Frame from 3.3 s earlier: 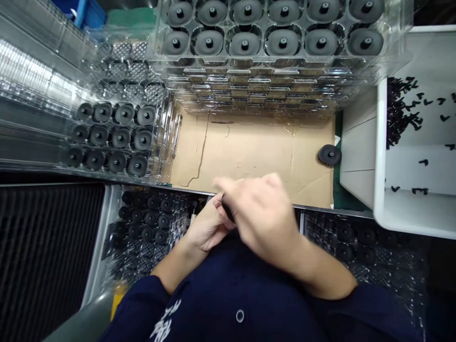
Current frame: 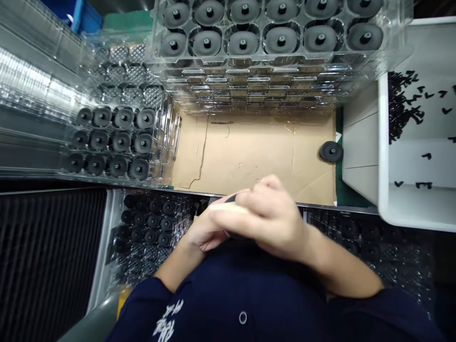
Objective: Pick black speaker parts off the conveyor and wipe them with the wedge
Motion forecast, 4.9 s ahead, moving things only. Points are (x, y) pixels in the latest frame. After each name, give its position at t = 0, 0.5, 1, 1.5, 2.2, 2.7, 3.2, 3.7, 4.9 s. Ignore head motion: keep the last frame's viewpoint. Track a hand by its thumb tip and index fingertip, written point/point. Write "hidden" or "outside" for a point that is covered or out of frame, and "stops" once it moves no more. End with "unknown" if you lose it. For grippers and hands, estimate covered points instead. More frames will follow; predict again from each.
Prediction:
black oval speaker part: (234, 211) (247, 215) (238, 212) (230, 209) (226, 211) (226, 208) (233, 213) (229, 218) (233, 222)
cream wedge sponge: hidden (294, 197) (223, 200) (268, 199) (222, 225) (262, 189) (222, 197) (255, 174) (261, 175)
right hand: (240, 213)/(220, 208) (288, 201)/(280, 190) (258, 202)/(235, 195) (269, 199)/(262, 191) (238, 228)/(221, 216) (261, 186)/(254, 177) (250, 206)/(226, 198) (260, 182)/(246, 167) (263, 200)/(264, 184)

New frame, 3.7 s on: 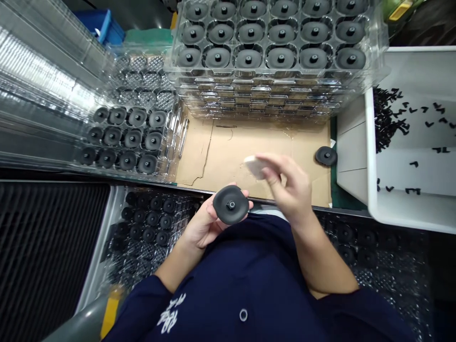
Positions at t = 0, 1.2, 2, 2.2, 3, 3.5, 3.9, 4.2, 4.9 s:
black oval speaker part: (231, 204) (234, 208) (237, 224) (236, 223) (241, 203) (242, 212) (243, 219) (241, 216) (241, 214)
cream wedge sponge: (255, 167) (261, 175) stops
thin wooden toothpick: hidden hidden hidden hidden (249, 204) (248, 213) (249, 222) (247, 222) (245, 218)
left hand: (217, 206)/(237, 188) (247, 225)/(210, 185) (241, 248)/(229, 178) (241, 246)/(229, 178) (242, 226)/(240, 168) (244, 232)/(248, 176) (245, 246)/(249, 183) (243, 244)/(248, 181) (245, 239)/(248, 181)
right hand: (259, 173)/(248, 160) (262, 193)/(263, 179) (244, 231)/(237, 208) (243, 229)/(242, 216) (251, 202)/(251, 193) (249, 213)/(247, 202) (252, 224)/(254, 215) (250, 221)/(251, 212) (252, 220)/(249, 220)

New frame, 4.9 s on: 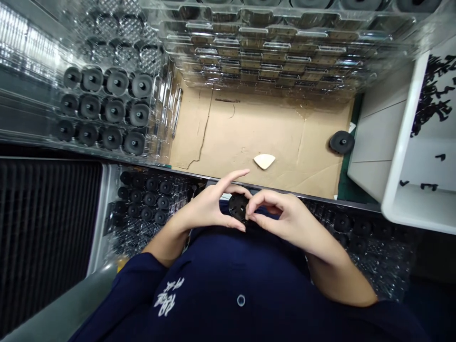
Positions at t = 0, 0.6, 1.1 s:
black oval speaker part: (239, 208) (237, 207) (186, 150)
thin wooden toothpick: (244, 213) (272, 176) (284, 159)
left hand: (243, 234)/(250, 171) (246, 223)/(242, 206) (176, 147)/(179, 158)
right hand: (252, 215)/(249, 216) (279, 190)/(276, 189) (288, 156)/(288, 158)

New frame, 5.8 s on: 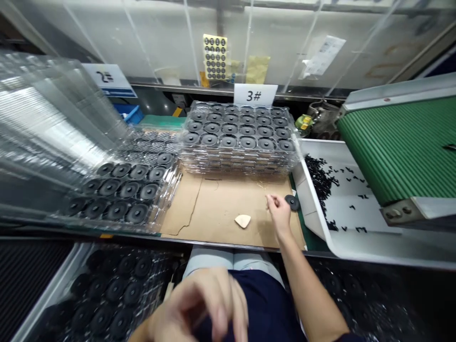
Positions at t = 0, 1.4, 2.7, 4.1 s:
black oval speaker part: hidden outside (200, 246) (219, 241)
cream wedge sponge: (243, 220) (243, 220) (241, 220) (234, 256)
right hand: (269, 192)/(264, 196) outside (243, 216)/(245, 209) (243, 246)/(235, 242)

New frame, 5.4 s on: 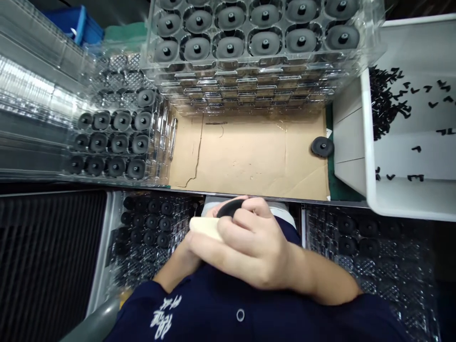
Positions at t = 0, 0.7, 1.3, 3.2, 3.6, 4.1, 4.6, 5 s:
black oval speaker part: (232, 208) (222, 188) (217, 196) (224, 223) (226, 218) (218, 208) (212, 202) (220, 211)
cream wedge sponge: (207, 228) (260, 180) (223, 197) (261, 189) (239, 198) (236, 187) (257, 196) (224, 193)
left hand: (233, 221)/(238, 204) (208, 186)/(217, 170) (220, 204)/(222, 175) (209, 221)/(233, 199) (207, 221)/(234, 200) (208, 213)/(225, 186) (195, 210)/(213, 180) (213, 226)/(211, 186)
right hand: (226, 220)/(206, 213) (260, 180)/(261, 174) (221, 210)/(206, 200) (258, 190)/(250, 179) (252, 207)/(238, 192) (236, 192)/(225, 182) (258, 193)/(255, 186) (248, 211)/(231, 196)

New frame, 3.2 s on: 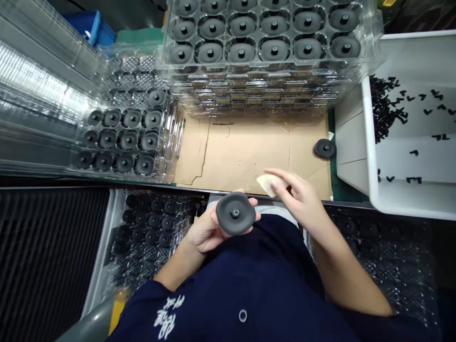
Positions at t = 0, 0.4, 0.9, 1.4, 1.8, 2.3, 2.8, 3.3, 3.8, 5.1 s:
black oval speaker part: (236, 214) (238, 209) (230, 200) (225, 193) (234, 201) (222, 208) (224, 215) (229, 270) outside (235, 276)
cream wedge sponge: (269, 184) (250, 190) (247, 180) (263, 193) (237, 184) (271, 218) (268, 174) stops
left hand: (223, 210)/(243, 192) (222, 210)/(244, 193) (222, 203)/(234, 181) (210, 199)/(224, 174) (227, 215)/(223, 178) (222, 231)/(218, 182) (199, 213)/(230, 187) (209, 232)/(264, 252) (195, 314)/(254, 328) (247, 296)/(229, 255)
right hand: (267, 184)/(258, 174) (264, 198)/(252, 183) (248, 184)/(236, 175) (265, 189)/(261, 183) (261, 201)/(247, 186) (271, 211)/(262, 205) (268, 178)/(267, 167) (272, 256)/(268, 202) outside/(225, 309) (258, 291)/(246, 271)

